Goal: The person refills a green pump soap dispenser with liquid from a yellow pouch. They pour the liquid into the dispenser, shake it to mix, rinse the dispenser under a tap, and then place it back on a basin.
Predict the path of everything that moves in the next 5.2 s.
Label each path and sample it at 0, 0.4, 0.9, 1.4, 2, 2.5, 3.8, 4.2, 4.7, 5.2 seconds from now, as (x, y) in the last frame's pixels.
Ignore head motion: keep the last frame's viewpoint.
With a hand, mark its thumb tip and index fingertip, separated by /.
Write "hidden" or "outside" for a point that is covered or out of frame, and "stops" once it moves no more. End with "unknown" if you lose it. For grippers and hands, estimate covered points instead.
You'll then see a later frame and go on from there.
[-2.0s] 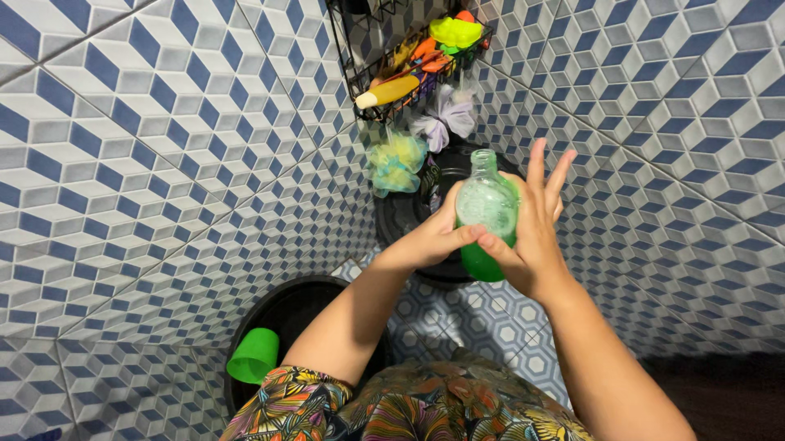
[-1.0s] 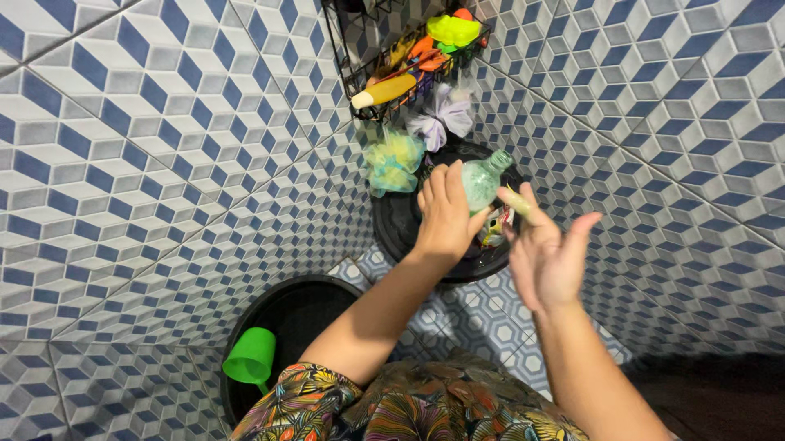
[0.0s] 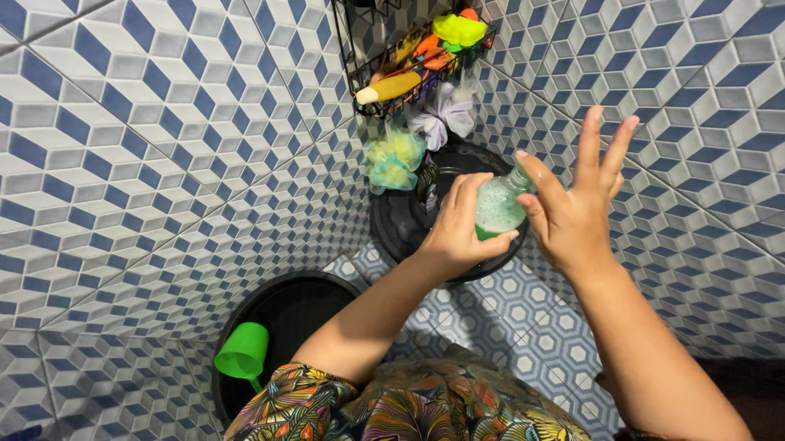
green soap dispenser bottle: (500, 206) (501, 207) (500, 224) (502, 234) (494, 225) (497, 233) (494, 223) (483, 228) (469, 202) (470, 203)
left hand: (511, 236)/(487, 173) (511, 239)/(487, 175) (506, 252)/(501, 187) (507, 259)/(514, 194) (498, 251)/(502, 186) (498, 258)/(508, 195) (497, 260)/(496, 189) (483, 250)/(491, 187) (462, 226)/(463, 152) (476, 224)/(463, 162)
right hand: (515, 190)/(517, 161) (520, 196)/(528, 172) (590, 218)/(565, 135) (617, 201)/(509, 169) (567, 208)/(553, 144) (584, 160)/(512, 152) (505, 252)/(513, 182) (544, 245)/(539, 173) (476, 261)/(524, 198) (467, 241)/(507, 191)

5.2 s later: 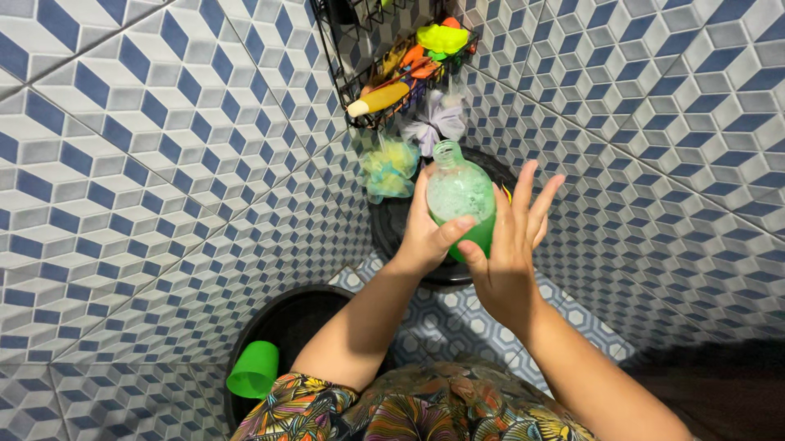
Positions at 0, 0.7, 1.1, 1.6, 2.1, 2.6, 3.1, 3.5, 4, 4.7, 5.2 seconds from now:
green soap dispenser bottle: (461, 201) (481, 219) (481, 218) (481, 245) (478, 238) (456, 215) (448, 243) (467, 245) stops
yellow soap refill pouch: (505, 196) (505, 196) (505, 196) (505, 196) (505, 196) (505, 196) (505, 196) (505, 196) (493, 207) (483, 239) (470, 269)
left hand: (468, 221)/(452, 163) (481, 227)/(481, 179) (488, 216)/(485, 179) (454, 224)/(517, 211) (452, 215)/(512, 198) (451, 217)/(446, 178) (459, 251)/(439, 225) (473, 251)/(459, 228) (474, 249)/(459, 225) (462, 286)/(469, 245) (437, 288)/(461, 283)
right hand: (461, 237)/(495, 186) (463, 250)/(498, 172) (471, 236)/(497, 170) (498, 229)/(480, 144) (501, 201)/(496, 160) (470, 245)/(478, 199) (509, 296)/(519, 279) (510, 208)/(494, 197) (516, 214)/(508, 214) (515, 246)/(515, 242) (498, 276)/(488, 259)

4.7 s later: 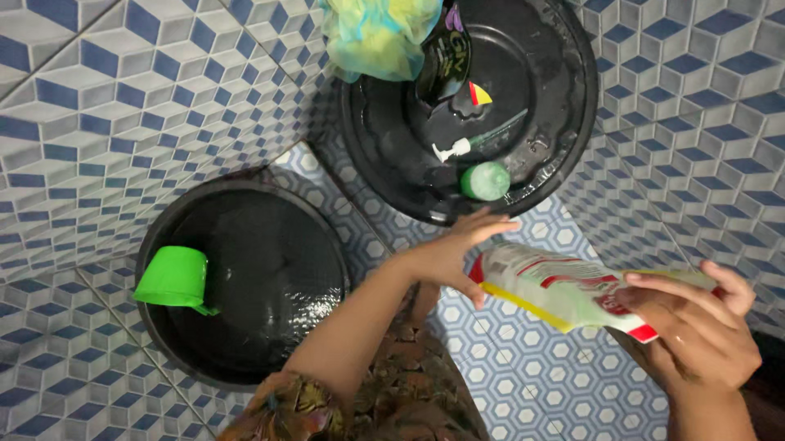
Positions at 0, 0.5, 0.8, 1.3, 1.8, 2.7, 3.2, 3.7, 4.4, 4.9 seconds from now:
green soap dispenser bottle: (486, 181) (486, 181) (486, 181) (486, 181) (490, 186) (671, 357) outside outside outside outside
yellow soap refill pouch: (564, 289) (503, 300) (456, 289) (408, 252) (387, 224) (528, 243) (574, 307) (548, 301) (529, 305) (524, 323)
left hand: (477, 305)/(506, 228) (428, 268)/(467, 261) (428, 239)/(462, 241) (381, 206)/(426, 202) (371, 188)/(408, 184) (556, 241)/(592, 300) (616, 329)/(625, 414) (590, 327)/(589, 396) (576, 337)/(586, 347) (607, 367)/(630, 409)
right hand: (623, 314)/(630, 310) (568, 368)/(563, 344) (478, 369)/(476, 347) (430, 275)/(438, 260) (468, 206)/(510, 165) (674, 419)/(744, 379) outside outside outside outside

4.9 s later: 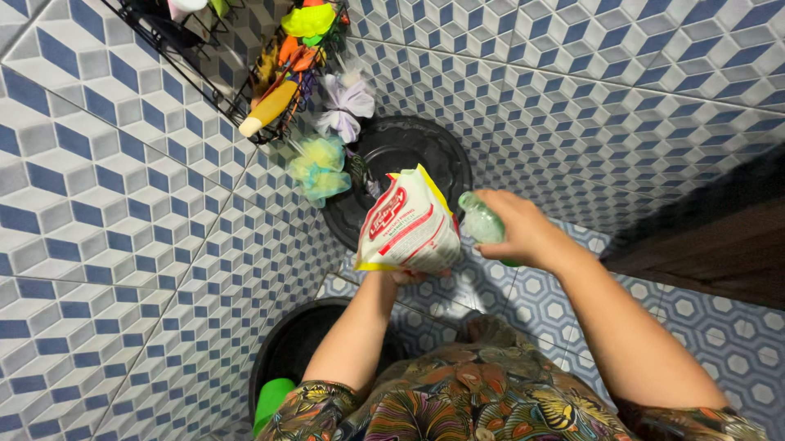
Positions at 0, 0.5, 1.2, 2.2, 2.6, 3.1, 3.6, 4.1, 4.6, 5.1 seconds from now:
green soap dispenser bottle: (486, 225) (458, 224) (453, 216) (467, 222) (452, 221) (448, 201) (444, 191) (421, 216) stops
yellow soap refill pouch: (408, 227) (404, 222) (408, 228) (399, 223) (403, 225) (406, 243) (397, 297) (415, 301) (422, 263) (458, 215)
left hand: (399, 200)/(430, 214) (390, 190)/(424, 216) (406, 195)/(435, 217) (393, 197)/(424, 209) (397, 198)/(427, 210) (399, 210)/(427, 220) (382, 269)/(403, 268) (392, 279)/(411, 275) (396, 265)/(410, 255) (407, 232)/(427, 223)
right hand: (480, 249)/(473, 195) (464, 251)/(445, 205) (455, 241)/(435, 193) (465, 245)/(446, 199) (454, 243)/(437, 202) (451, 223)/(430, 173) (424, 203)/(437, 158) (406, 227)/(410, 194) (423, 273)/(421, 240) (479, 197)/(475, 191)

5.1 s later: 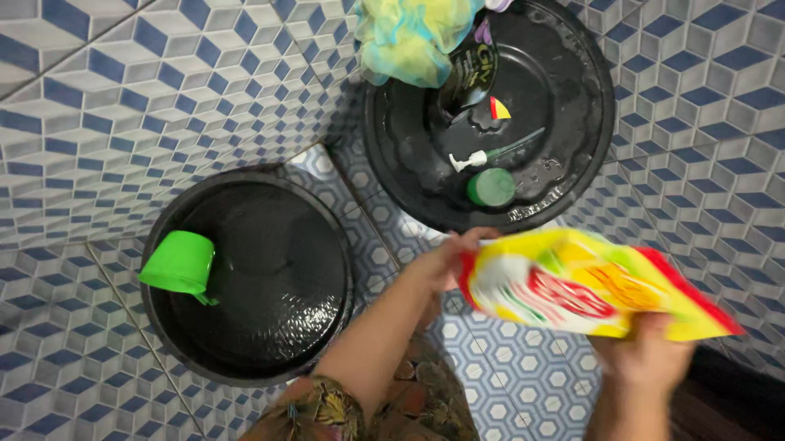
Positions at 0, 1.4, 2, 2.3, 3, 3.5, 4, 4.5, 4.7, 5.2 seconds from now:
yellow soap refill pouch: (581, 289) (540, 252) (550, 250) (553, 246) (555, 243) (557, 240) (558, 239) (557, 245) stops
left hand: (480, 241)/(506, 233) (516, 239)/(536, 243) (521, 236)/(543, 242) (520, 235)/(545, 239) (521, 232)/(545, 238) (520, 230)/(546, 234) (521, 229)/(546, 235) (525, 232)/(549, 237) (525, 231)/(548, 235) (522, 229)/(544, 232)
right hand: (661, 318)/(648, 285) (566, 217)/(564, 209) (576, 209)/(571, 204) (576, 205)/(572, 201) (581, 202)/(577, 197) stops

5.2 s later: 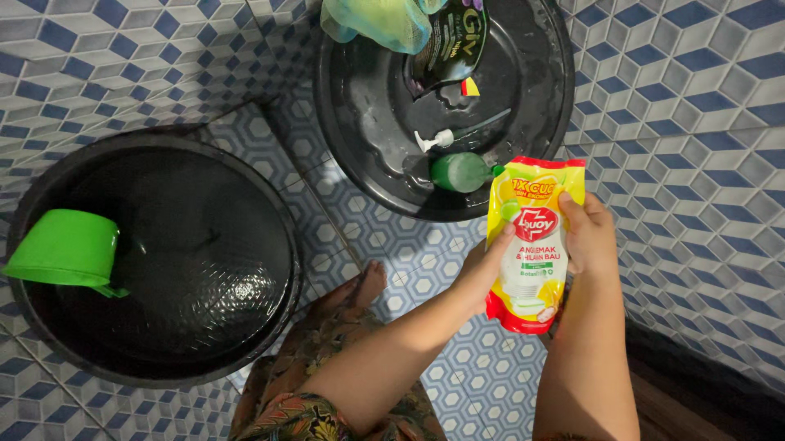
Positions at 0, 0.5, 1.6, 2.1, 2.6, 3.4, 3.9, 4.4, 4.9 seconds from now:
left hand: (510, 227)/(524, 228) (512, 228)/(525, 232) (516, 229)/(532, 234) (516, 232)/(530, 237) (515, 231)/(529, 237) (515, 230)/(528, 236) (512, 230)/(527, 233) (513, 232)/(524, 233) (520, 239)/(516, 222)
right hand: (565, 195)/(558, 193) (566, 197)/(558, 194) (574, 197)/(564, 192) (575, 200)/(568, 197) (573, 198)/(565, 194) (572, 197)/(564, 194) (570, 196)/(561, 192) (569, 196)/(560, 189) (589, 199)/(582, 186)

